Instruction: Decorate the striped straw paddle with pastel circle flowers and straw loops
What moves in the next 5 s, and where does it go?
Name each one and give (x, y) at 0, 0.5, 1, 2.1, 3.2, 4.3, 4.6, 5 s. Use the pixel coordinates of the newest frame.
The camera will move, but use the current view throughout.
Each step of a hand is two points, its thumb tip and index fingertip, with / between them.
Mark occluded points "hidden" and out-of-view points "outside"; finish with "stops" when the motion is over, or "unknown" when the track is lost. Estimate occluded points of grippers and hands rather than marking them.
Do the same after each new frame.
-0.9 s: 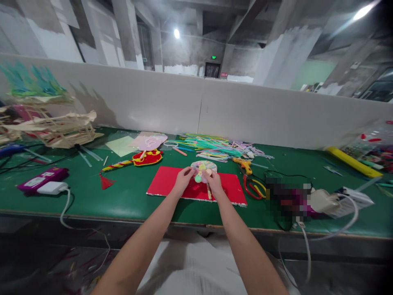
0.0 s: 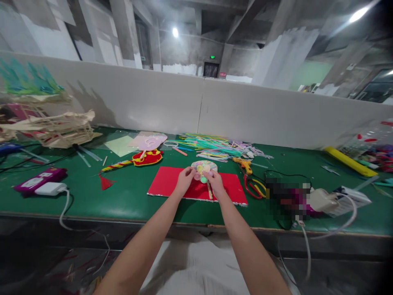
striped pastel paddle: (204, 170) (204, 170) (204, 170) hidden (197, 196) stops
large pastel circle flower: (203, 173) (201, 173) (218, 168) (217, 168) (207, 170) (206, 184) stops
small pastel circle flower: hidden hidden (208, 166) (208, 166) (195, 174) (192, 185) stops
left hand: (196, 169)/(197, 171) (195, 168)/(193, 174) (189, 169)/(188, 166) unknown
right hand: (203, 172)/(203, 171) (200, 174)/(200, 172) (221, 168)/(219, 170) (218, 167)/(217, 171) (212, 168)/(214, 164) (209, 178)/(210, 180) (210, 179)/(210, 177) (212, 181)/(210, 178)

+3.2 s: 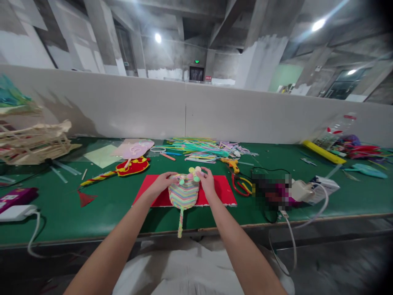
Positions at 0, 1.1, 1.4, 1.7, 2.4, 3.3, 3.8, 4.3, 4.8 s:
large pastel circle flower: (195, 175) (194, 188) (194, 190) (193, 189) (194, 191) stops
small pastel circle flower: (182, 179) (180, 191) stops
left hand: (180, 179)/(179, 175) (177, 184)/(178, 184) (181, 195)/(182, 186) (181, 197)/(181, 183) (181, 194)/(181, 184) (180, 192)/(180, 184) (181, 192)/(184, 185) (173, 180)/(178, 178) (176, 187)/(173, 188)
right hand: (199, 172)/(202, 168) (197, 182)/(198, 184) (198, 183)/(198, 181) (200, 185)/(198, 182) (198, 183)/(196, 182) (198, 182)/(199, 182) (197, 183)/(198, 183) (207, 177)/(204, 180) (198, 184)/(200, 186)

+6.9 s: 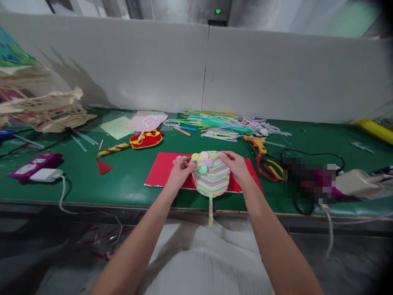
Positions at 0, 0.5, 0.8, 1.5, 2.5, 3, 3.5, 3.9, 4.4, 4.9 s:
striped pastel paddle: (211, 174) (211, 175) (210, 175) (205, 168) (238, 132) (217, 140) (215, 156) (221, 161) (211, 169) (214, 167)
large pastel circle flower: (201, 162) (203, 162) (202, 161) (196, 158) (173, 135) (184, 139) (197, 146) (205, 151) (224, 152) (225, 152)
left hand: (196, 163)/(193, 160) (202, 165)/(197, 154) (200, 164)/(197, 155) (194, 160)/(192, 155) (171, 139)/(168, 138) (182, 142)/(179, 140) (195, 149)/(193, 147) (203, 153)/(200, 151) (222, 151)/(219, 150) (204, 141)/(202, 134)
right hand: (221, 155)/(219, 154) (219, 157)/(215, 153) (220, 157)/(216, 153) (227, 153)/(222, 152) (230, 161)/(226, 163) (219, 169)/(215, 168) (225, 168)/(220, 161) (228, 166)/(224, 157) (217, 171)/(212, 164) (225, 162)/(220, 156)

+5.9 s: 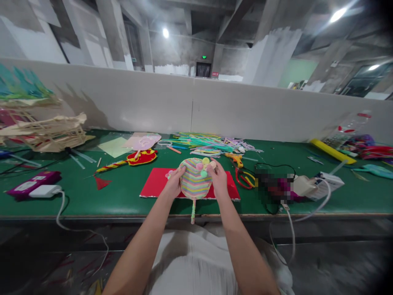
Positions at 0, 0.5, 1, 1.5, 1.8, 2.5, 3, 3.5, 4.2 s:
striped pastel paddle: (196, 179) (196, 178) (196, 177) (198, 176) (197, 177) (197, 176) (196, 176) (176, 167) (182, 176)
large pastel circle flower: (206, 167) (195, 176) (195, 173) (197, 173) (197, 173) (196, 172) (200, 172) (222, 169) (221, 170)
left hand: (187, 168)/(189, 165) (187, 167)/(191, 165) (185, 166)/(190, 164) (192, 176)/(192, 169) (192, 176)/(191, 169) (195, 180)/(190, 164) (186, 171)/(186, 167) (188, 172)/(188, 171) (201, 182)/(197, 183)
right hand: (210, 166)/(210, 161) (200, 170)/(201, 171) (209, 171)/(209, 167) (207, 171)/(206, 169) (205, 172)/(205, 169) (205, 171)/(206, 167) (211, 171)/(208, 170) (220, 172)/(219, 171) (219, 173)/(220, 172)

